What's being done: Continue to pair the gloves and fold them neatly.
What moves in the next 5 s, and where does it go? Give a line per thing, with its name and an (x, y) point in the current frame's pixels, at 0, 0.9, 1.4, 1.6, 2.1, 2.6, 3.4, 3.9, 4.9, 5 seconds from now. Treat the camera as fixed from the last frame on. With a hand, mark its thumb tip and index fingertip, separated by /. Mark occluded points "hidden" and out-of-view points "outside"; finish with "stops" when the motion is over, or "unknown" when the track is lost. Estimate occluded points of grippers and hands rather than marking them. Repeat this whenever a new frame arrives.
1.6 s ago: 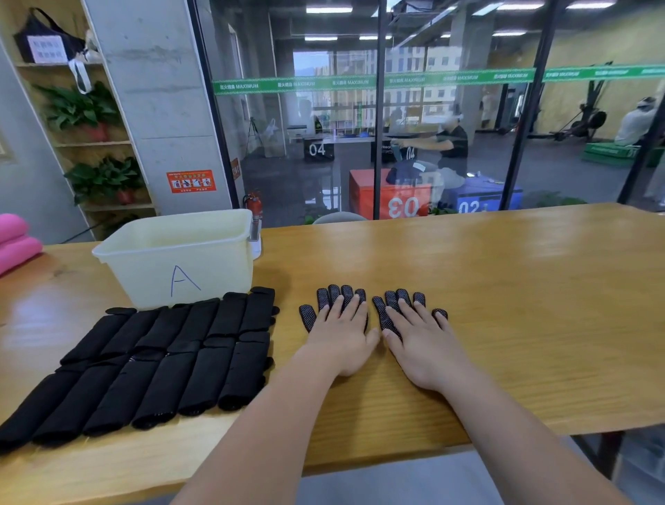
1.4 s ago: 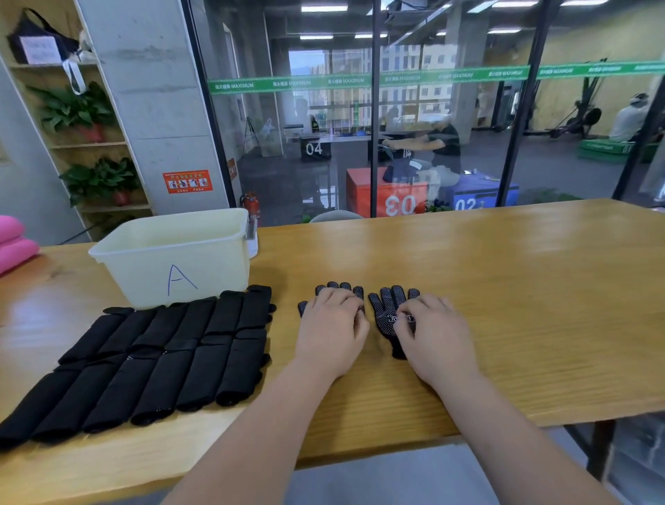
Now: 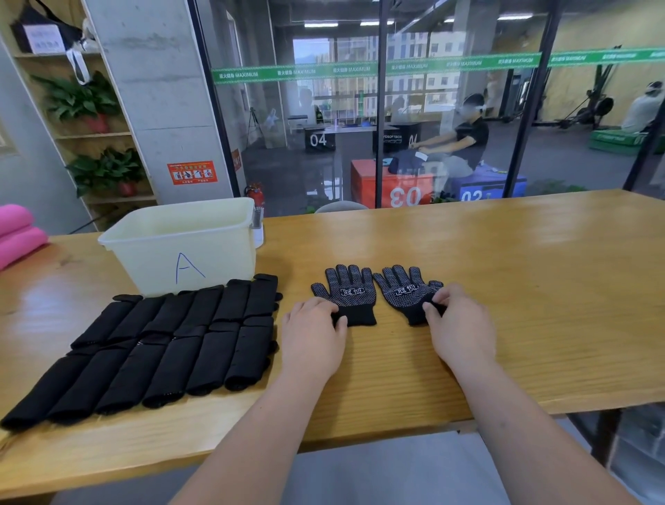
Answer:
black dotted glove: (351, 295) (349, 311) hidden hidden hidden hidden hidden hidden hidden hidden
black dotted glove: (407, 293) (398, 285) (364, 292) (363, 297) (365, 299) (365, 297) (357, 307) (356, 301) (366, 313) (364, 311)
left hand: (341, 312)/(335, 303) (357, 323)/(348, 294) (360, 323)/(342, 291) (357, 323)/(341, 289) (359, 321)/(338, 288) (360, 324)/(340, 288) (362, 322)/(342, 297) (334, 307)/(330, 291) (355, 315)/(340, 293) (355, 314)/(339, 293)
right hand: (428, 304)/(437, 302) (399, 231)/(384, 205) (367, 318)/(348, 300) (373, 313)/(366, 304) (380, 324)/(371, 318) (380, 326)/(370, 322) (355, 298)/(357, 280) (335, 288)/(347, 266) (374, 311)/(374, 292) (371, 319)/(370, 300)

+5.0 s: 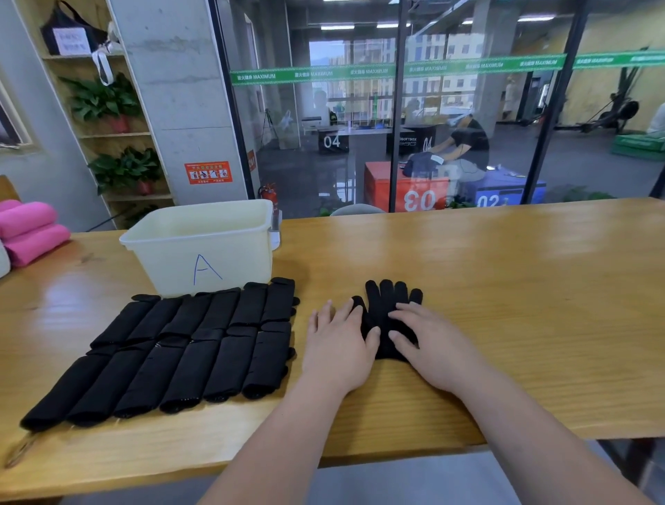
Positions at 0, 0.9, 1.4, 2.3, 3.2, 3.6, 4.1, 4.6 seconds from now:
black dotted glove: (384, 320) (382, 311) (378, 304) (382, 316) (382, 315) (380, 313) (382, 322) (382, 318)
left hand: (375, 323)/(358, 300) (375, 328)/(375, 324) (379, 334)/(372, 316) (368, 320)/(362, 306) (372, 327)/(370, 311) (368, 324)/(369, 307) (362, 316)/(361, 305) (365, 320)/(366, 308)
right hand: (392, 329)/(391, 308) (389, 345)/(390, 336) (398, 327)/(392, 320) (400, 323)/(403, 310) (400, 330)/(395, 315) (402, 321)/(393, 307) (403, 312)/(398, 303) (410, 322)/(398, 316)

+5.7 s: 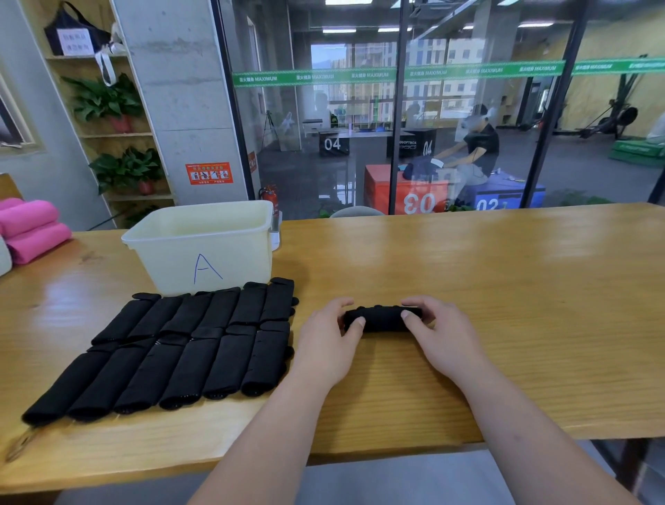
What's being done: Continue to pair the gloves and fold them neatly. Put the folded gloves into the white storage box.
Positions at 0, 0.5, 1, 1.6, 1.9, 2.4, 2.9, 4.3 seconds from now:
black dotted glove: (382, 319) (387, 316) (383, 317) (387, 335) (376, 338) (374, 339) (317, 334) (299, 324)
left hand: (360, 316)/(352, 293) (367, 317)/(365, 294) (378, 333)/(372, 299) (365, 320)/(362, 295) (351, 314)/(350, 294) (357, 311)/(362, 293) (282, 329)/(277, 303) (267, 334)/(267, 308)
right hand: (404, 312)/(400, 302) (413, 309)/(420, 307) (391, 323)/(389, 295) (399, 318)/(398, 319) (378, 332)/(372, 303) (378, 337)/(371, 307) (313, 331)/(317, 301) (292, 329)/(294, 293)

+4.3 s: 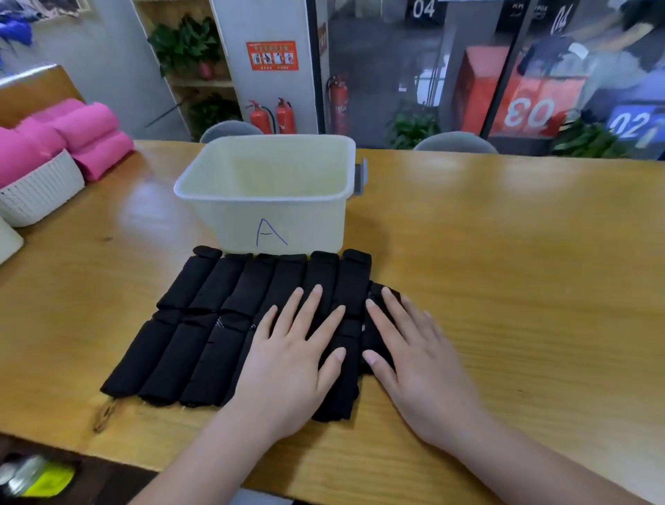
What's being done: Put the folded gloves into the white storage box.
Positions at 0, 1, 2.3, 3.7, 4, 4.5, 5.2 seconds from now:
black dotted glove: (376, 328) (384, 324) (384, 324) (390, 322) (400, 328) (419, 335) (399, 213)
white storage box marked A: (270, 193) (275, 181) (483, 180) (530, 159) stops
left hand: (340, 346)/(340, 303) (213, 179)/(180, 140) (427, 216)/(398, 165) (385, 329)/(372, 287) (405, 336)/(388, 296) (418, 332)/(413, 322) (401, 209)/(381, 200)
right hand: (371, 347)/(376, 296) (322, 175)/(337, 152) (558, 217)/(588, 194) (433, 330)/(411, 292) (429, 352)/(415, 307) (451, 345)/(429, 319) (412, 194)/(423, 165)

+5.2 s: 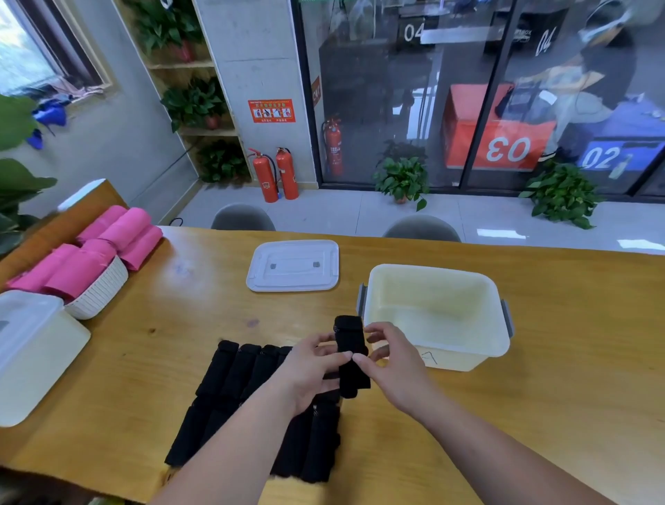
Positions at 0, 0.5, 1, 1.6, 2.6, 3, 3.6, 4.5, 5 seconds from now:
black dotted glove: (351, 355) (369, 300) (407, 303) (417, 329) (386, 339) (385, 332) stops
rolled black glove pair: (322, 443) (322, 443) (322, 443) (322, 443) (322, 443) (322, 443) (322, 443) (346, 450) (330, 397)
left hand: (351, 358)/(342, 341) (370, 300)/(361, 283) (377, 299)/(367, 279) (379, 322)/(370, 294) (379, 319)/(368, 287) (346, 341)/(333, 316) (320, 410)/(314, 382) (347, 442)/(338, 433) (328, 389)/(324, 379)
right hand: (356, 353)/(364, 329) (372, 296)/(370, 288) (413, 300)/(408, 295) (419, 326)/(423, 321) (392, 338)/(399, 340) (389, 313)/(395, 307) (355, 388)/(353, 378) (361, 444)/(363, 428) (333, 387)/(335, 371)

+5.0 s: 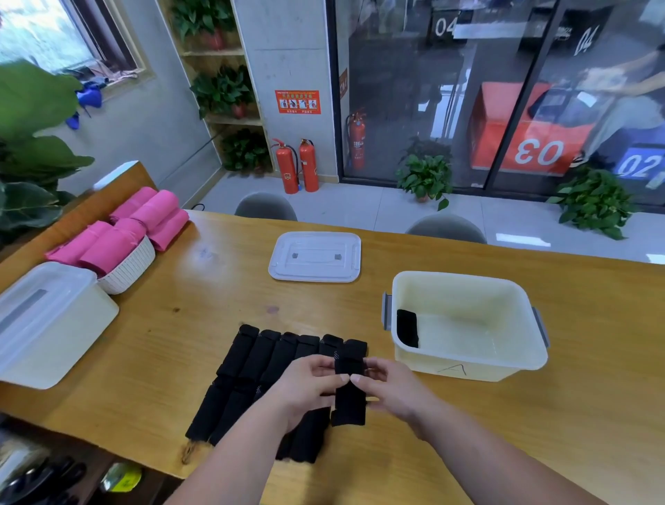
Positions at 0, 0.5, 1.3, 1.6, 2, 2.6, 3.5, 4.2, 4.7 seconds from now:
rolled black glove pair: (350, 387) (380, 330) (449, 332) (433, 339) (428, 338) (429, 331) stops
rolled black glove pair: (355, 348) (355, 348) (355, 348) (355, 348) (355, 348) (355, 348) (378, 389) (368, 392) (342, 352)
left hand: (349, 379)/(344, 369) (372, 330)/(367, 320) (395, 327)/(382, 312) (396, 327)/(380, 315) (392, 326)/(377, 318) (347, 375)/(341, 348) (377, 393)/(362, 382) (368, 401)/(366, 388) (346, 355)/(346, 345)
right hand: (354, 378)/(356, 363) (388, 324)/(385, 316) (450, 324)/(455, 327) (439, 337)/(446, 340) (437, 333)/(444, 333) (428, 308)/(431, 300) (402, 395)/(404, 390) (373, 391)/(383, 378) (353, 348)/(354, 341)

